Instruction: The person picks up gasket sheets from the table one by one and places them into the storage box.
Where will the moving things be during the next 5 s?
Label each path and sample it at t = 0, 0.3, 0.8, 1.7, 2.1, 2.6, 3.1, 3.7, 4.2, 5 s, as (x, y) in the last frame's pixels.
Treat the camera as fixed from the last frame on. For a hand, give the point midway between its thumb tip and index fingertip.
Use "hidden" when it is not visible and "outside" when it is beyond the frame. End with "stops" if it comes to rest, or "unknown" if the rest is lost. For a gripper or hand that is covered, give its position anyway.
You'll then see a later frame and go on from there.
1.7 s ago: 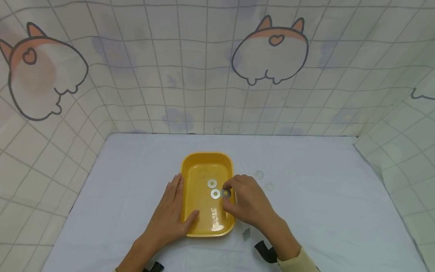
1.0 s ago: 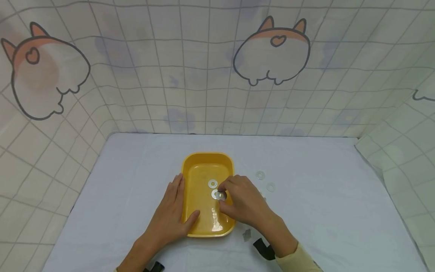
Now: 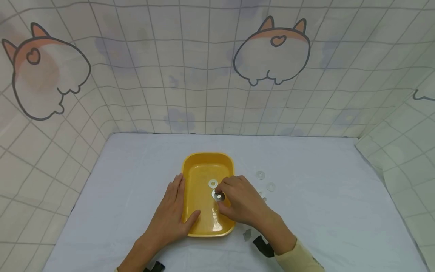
silver metal washer: (220, 196) (222, 208) stops
right hand: (218, 196) (218, 191) (227, 188) (243, 193) (247, 198) (252, 206) (254, 211) stops

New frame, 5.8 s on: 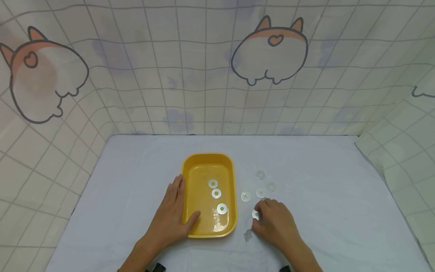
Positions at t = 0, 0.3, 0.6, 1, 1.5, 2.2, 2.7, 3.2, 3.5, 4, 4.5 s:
silver metal washer: (256, 215) (256, 214) (256, 213) (255, 210) (253, 205) (248, 197) (242, 193) (234, 191) (229, 191) (220, 190) (212, 192)
right hand: (254, 212) (254, 212) (254, 210) (253, 207) (252, 203) (247, 196) (239, 191) (233, 189) (228, 190) (220, 189) (212, 190)

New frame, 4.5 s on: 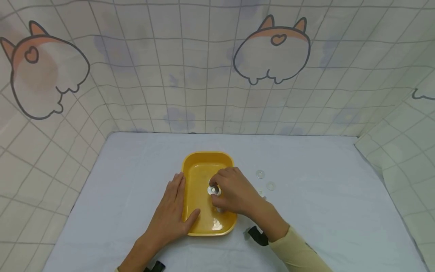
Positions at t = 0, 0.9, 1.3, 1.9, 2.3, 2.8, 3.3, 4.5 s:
silver metal washer: (213, 190) (208, 201) stops
right hand: (212, 189) (210, 190) (218, 187) (236, 184) (243, 187) (243, 191) (242, 194) (246, 197)

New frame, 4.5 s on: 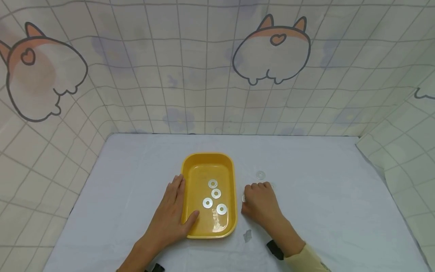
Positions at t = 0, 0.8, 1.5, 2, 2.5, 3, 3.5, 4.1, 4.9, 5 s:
silver metal washer: (245, 198) (246, 199) (245, 200) (246, 190) (241, 186) (230, 186) (224, 187) (217, 187) (209, 185) (207, 185)
right hand: (247, 198) (246, 197) (245, 197) (243, 189) (239, 186) (229, 186) (223, 187) (217, 187) (209, 184) (208, 183)

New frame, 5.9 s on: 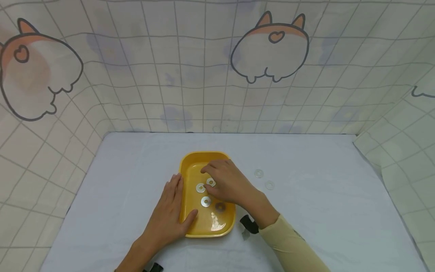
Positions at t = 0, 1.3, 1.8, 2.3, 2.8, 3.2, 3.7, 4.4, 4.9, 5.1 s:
right hand: (204, 178) (239, 179) (255, 180) (256, 185) (256, 190) (259, 191) (260, 191) (260, 192) (262, 195) (262, 195)

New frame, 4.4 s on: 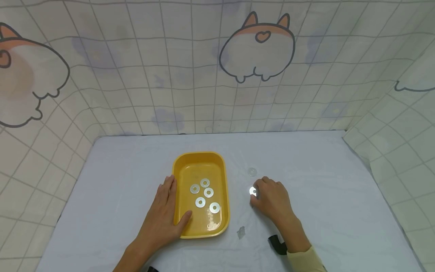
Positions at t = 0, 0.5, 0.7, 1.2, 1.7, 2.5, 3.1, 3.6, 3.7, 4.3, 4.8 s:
silver metal washer: (254, 191) (254, 192) (254, 192) (256, 193) (255, 192) (254, 193) (251, 193) (250, 192) (249, 191) (246, 188) (241, 186)
right hand: (253, 191) (255, 194) (255, 194) (255, 194) (253, 192) (253, 190) (249, 191) (249, 189) (248, 188) (244, 187) (240, 184)

